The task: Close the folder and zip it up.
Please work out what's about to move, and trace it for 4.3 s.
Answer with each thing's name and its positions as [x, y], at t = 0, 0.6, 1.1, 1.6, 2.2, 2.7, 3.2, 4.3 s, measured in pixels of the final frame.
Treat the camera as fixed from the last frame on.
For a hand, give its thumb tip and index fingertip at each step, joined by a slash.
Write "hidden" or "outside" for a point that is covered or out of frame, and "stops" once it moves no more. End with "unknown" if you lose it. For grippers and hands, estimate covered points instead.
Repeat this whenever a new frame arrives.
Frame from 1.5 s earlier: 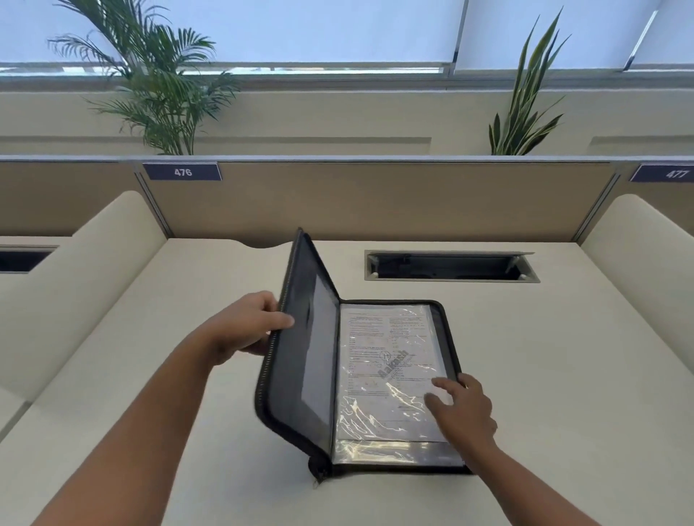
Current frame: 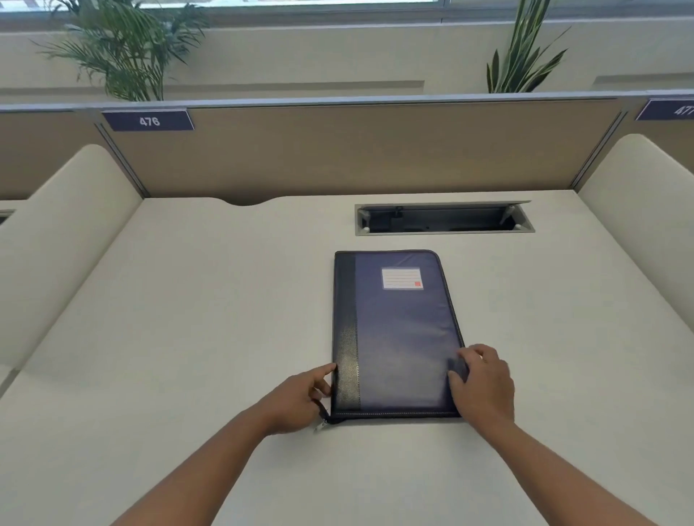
left hand: [312, 407]/[335, 367] [326, 437]/[327, 428] [326, 433]/[328, 430] [319, 417]/[323, 415] [314, 416]/[315, 415] [324, 420]/[308, 399] [350, 394]/[359, 330] [425, 414]/[424, 400]
right hand: [454, 378]/[457, 359] [328, 448]/[342, 450] [332, 434]/[339, 447] [359, 423]/[367, 443] [442, 422]/[453, 439] [478, 418]/[484, 427] [480, 408]/[481, 412] [471, 364]/[474, 368]

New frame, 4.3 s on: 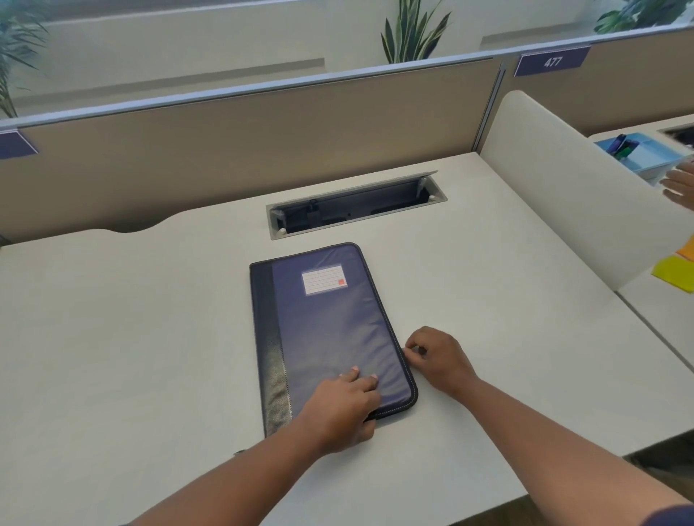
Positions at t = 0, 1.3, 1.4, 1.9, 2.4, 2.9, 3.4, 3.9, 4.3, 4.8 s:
navy zippered document folder: [327, 338] [335, 350] [335, 348] [332, 334] [333, 336] [334, 339] [332, 336] [329, 336] [319, 344] [295, 325]
left hand: [368, 417]/[366, 402] [381, 297]/[385, 301] [376, 283]/[378, 286] [363, 251]/[365, 250] [346, 238]/[347, 238] [275, 253]/[270, 251] [252, 264]/[244, 267] [268, 341]/[262, 323] [304, 443]/[265, 368] [267, 422]/[246, 349]
right hand: [406, 350]/[409, 354] [392, 370]/[418, 369] [392, 370]/[420, 369] [373, 312]/[389, 312] [361, 285]/[378, 281] [364, 285]/[381, 283] [362, 286]/[373, 282] [379, 350]/[384, 329] [368, 426]/[377, 363] [338, 401]/[350, 338]

